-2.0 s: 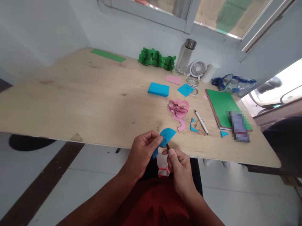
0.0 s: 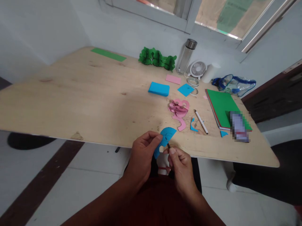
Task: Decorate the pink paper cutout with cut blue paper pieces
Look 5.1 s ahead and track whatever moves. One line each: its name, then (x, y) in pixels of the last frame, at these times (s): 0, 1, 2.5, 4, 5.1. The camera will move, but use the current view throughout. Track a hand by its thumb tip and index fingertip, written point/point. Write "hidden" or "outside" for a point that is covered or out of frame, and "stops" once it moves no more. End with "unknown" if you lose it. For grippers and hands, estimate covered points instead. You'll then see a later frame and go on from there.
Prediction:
curved blue paper cutout: (164, 138) (165, 135) (173, 94) (174, 98) (173, 99)
small black thread snips: (169, 147) (169, 145) (177, 102) (176, 106) (175, 107)
left hand: (164, 137)/(161, 142) (165, 135)/(163, 138) (174, 93)/(170, 95) (174, 97)/(170, 100) (173, 94)/(170, 99)
right hand: (171, 148)/(164, 158) (171, 145)/(164, 155) (178, 101)/(175, 110) (177, 103)/(178, 115) (177, 105)/(177, 116)

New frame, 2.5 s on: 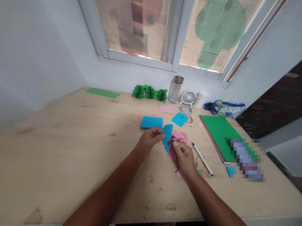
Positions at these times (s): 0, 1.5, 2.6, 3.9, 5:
right hand: (173, 143)/(171, 152) (173, 145)/(175, 158) stops

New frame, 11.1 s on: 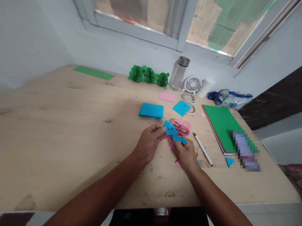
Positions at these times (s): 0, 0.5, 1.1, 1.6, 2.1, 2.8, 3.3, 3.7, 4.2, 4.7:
right hand: (173, 138)/(177, 149) (172, 139)/(171, 146) (173, 139)/(177, 149) (173, 139)/(179, 149) (174, 138)/(178, 149) (175, 136)/(179, 148) (175, 136)/(177, 149) stops

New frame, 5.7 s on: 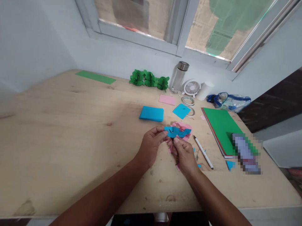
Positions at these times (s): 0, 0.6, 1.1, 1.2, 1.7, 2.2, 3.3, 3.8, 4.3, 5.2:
small black thread snips: (173, 141) (173, 142) (173, 142) (173, 142) (173, 142) (173, 142) (173, 143) (174, 143) (190, 132) (188, 133)
right hand: (174, 139)/(174, 151) (174, 139)/(176, 153) (173, 139)/(168, 148) (173, 140)/(169, 149) (174, 139)/(170, 149) (174, 139)/(172, 152) (174, 140)/(171, 150) (175, 139)/(172, 150) (189, 133)/(185, 142) (182, 136)/(185, 142)

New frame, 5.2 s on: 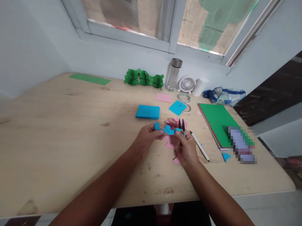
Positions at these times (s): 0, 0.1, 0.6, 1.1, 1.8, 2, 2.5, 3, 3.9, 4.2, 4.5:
curved blue paper cutout: (168, 130) (168, 130) (165, 129) (163, 128) (158, 125) (157, 124) (157, 127) (157, 129) (156, 131) stops
small black thread snips: (182, 128) (184, 128) (180, 129) (178, 130) (171, 132) (168, 132) (166, 137) (163, 138) stops
left hand: (167, 132)/(164, 130) (166, 131)/(164, 130) (163, 129)/(162, 127) (166, 130)/(164, 127) (160, 126)/(161, 123) (159, 125)/(161, 124) (159, 125)/(158, 128) (160, 128)/(156, 132) (160, 130)/(154, 133) stops
right hand: (176, 131)/(180, 136) (177, 130)/(182, 138) (173, 132)/(178, 140) (172, 133)/(176, 139) (173, 132)/(170, 144) (171, 133)/(172, 147) (168, 135)/(164, 145) (165, 136)/(162, 147) (164, 138)/(161, 147) stops

